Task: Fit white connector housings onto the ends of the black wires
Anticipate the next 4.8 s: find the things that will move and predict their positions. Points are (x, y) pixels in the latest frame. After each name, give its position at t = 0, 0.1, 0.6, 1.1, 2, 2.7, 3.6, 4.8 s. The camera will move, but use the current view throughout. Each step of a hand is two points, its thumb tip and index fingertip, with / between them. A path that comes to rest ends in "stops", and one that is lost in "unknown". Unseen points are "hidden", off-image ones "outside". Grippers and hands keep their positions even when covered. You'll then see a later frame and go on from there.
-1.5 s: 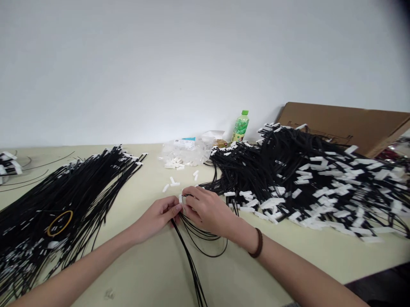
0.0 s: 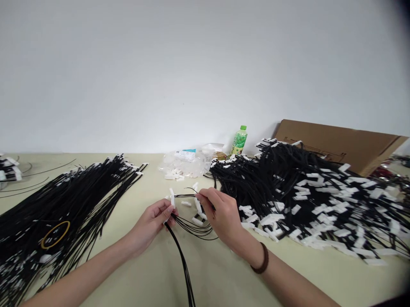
small bunch of black wires: (180, 247) (179, 249) (179, 249) (175, 241) (175, 240) (177, 244) (175, 244) (173, 242)
right hand: (200, 196)/(197, 199) (198, 198)/(196, 200) (201, 198)/(197, 198) (194, 208)/(187, 203) (190, 224)/(177, 214) (190, 211)/(181, 208) (188, 212)/(184, 214) (185, 217)/(181, 221)

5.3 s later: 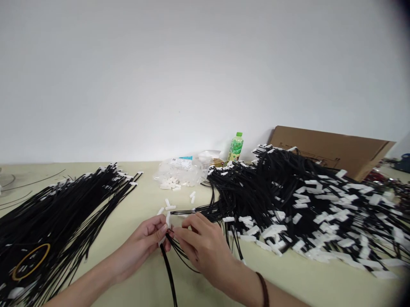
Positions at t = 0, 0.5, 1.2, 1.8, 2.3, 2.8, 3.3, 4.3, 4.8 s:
white connector housing: (168, 219) (168, 221) (169, 222) (171, 228) (173, 228) (172, 227) (171, 228) (171, 227) (164, 218)
small bunch of black wires: (168, 267) (170, 277) (169, 277) (175, 291) (174, 287) (170, 277) (170, 277) (168, 274) (165, 261)
left hand: (171, 227)/(173, 233) (170, 227)/(171, 234) (171, 229)/(172, 236) (174, 235)/(175, 242) (175, 234)/(175, 243) (174, 232)/(174, 243) (173, 233)/(174, 244) (172, 234)/(173, 243) (167, 223)/(167, 233)
right hand: (180, 234)/(177, 240) (185, 232)/(183, 241) (184, 235)/(182, 241) (186, 232)/(182, 236) (187, 229)/(184, 236) (188, 229)/(186, 235) (189, 228)/(187, 235) (183, 234)/(183, 242) (191, 219)/(188, 227)

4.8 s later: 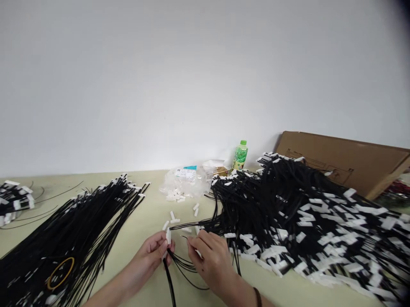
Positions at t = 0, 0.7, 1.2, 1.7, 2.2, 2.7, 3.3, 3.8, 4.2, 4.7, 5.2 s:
small bunch of black wires: (169, 277) (172, 283) (173, 293) (170, 291) (168, 281) (168, 284) (167, 277) (168, 273) stops
left hand: (170, 241)/(171, 249) (168, 236)/(169, 242) (169, 238)/(171, 242) (168, 240)/(169, 248) (167, 236)/(168, 241) stops
right hand: (191, 240)/(189, 247) (191, 243)/(188, 248) (186, 251)/(183, 254) (204, 229)/(199, 226) (197, 231)/(192, 231) (185, 222)/(182, 226) (180, 221)/(183, 226) (180, 219)/(182, 225) (177, 225)/(179, 232) stops

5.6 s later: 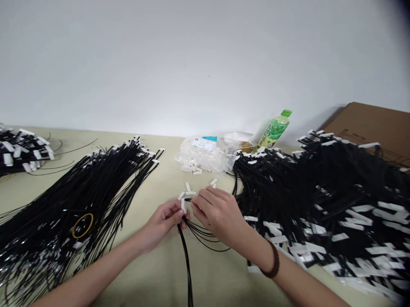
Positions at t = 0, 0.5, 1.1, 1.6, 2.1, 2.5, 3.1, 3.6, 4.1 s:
white connector housing: (183, 205) (184, 207) (182, 201) stops
small bunch of black wires: (185, 248) (187, 250) (186, 251) (187, 260) (186, 258) (185, 258) (183, 257) stops
left hand: (185, 211)/(186, 216) (188, 214)/(188, 220) (184, 207)/(184, 213) (182, 204)/(181, 209) (181, 204)/(178, 208) (180, 205)/(180, 209) (179, 202)/(177, 207) (182, 204)/(181, 209) (182, 205)/(181, 209)
right hand: (194, 202)/(197, 209) (192, 208)/(194, 213) (205, 194)/(200, 189) (194, 223)/(186, 217) (182, 223)/(184, 224) (181, 223)/(181, 222) (183, 219)/(185, 220) (181, 225)/(185, 227) (181, 225)/(183, 225)

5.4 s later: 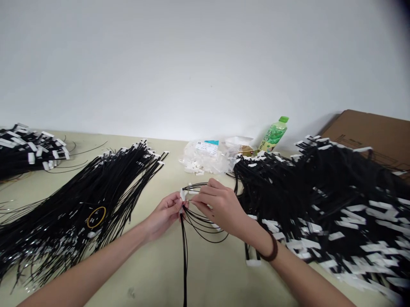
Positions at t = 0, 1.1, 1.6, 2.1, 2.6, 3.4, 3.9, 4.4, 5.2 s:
small bunch of black wires: (185, 240) (187, 242) (187, 245) (191, 248) (191, 255) (184, 249) (182, 247) (183, 247) (182, 243)
right hand: (195, 200)/(196, 205) (193, 201)/(195, 207) (191, 203)/(196, 208) (191, 203)/(191, 203) (184, 223)/(188, 224) (195, 204)/(186, 205) (246, 153)/(242, 156) (237, 160)/(231, 156) (204, 227)/(205, 229)

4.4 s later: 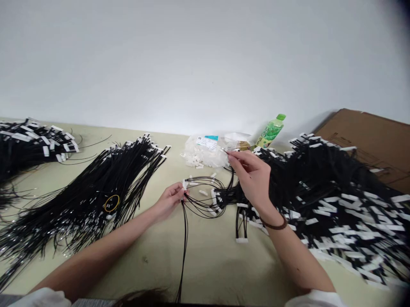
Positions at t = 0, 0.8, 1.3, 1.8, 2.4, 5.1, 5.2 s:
white connector housing: (184, 185) (184, 187) (184, 187) (185, 188) (208, 247) hidden hidden
large bundle of loose black wires: (103, 187) (103, 187) (103, 187) (103, 187) (103, 187) (92, 197) (96, 197)
left hand: (186, 190)/(186, 193) (186, 191)/(186, 194) (186, 191)/(187, 194) (187, 192)/(187, 195) (185, 184)/(183, 184) (135, 163)/(132, 154) (145, 164)/(138, 155)
right hand: (232, 159)/(227, 155) (203, 212)/(204, 214) (199, 197)/(196, 191) (196, 195)/(199, 193) (225, 258)/(208, 243) unknown

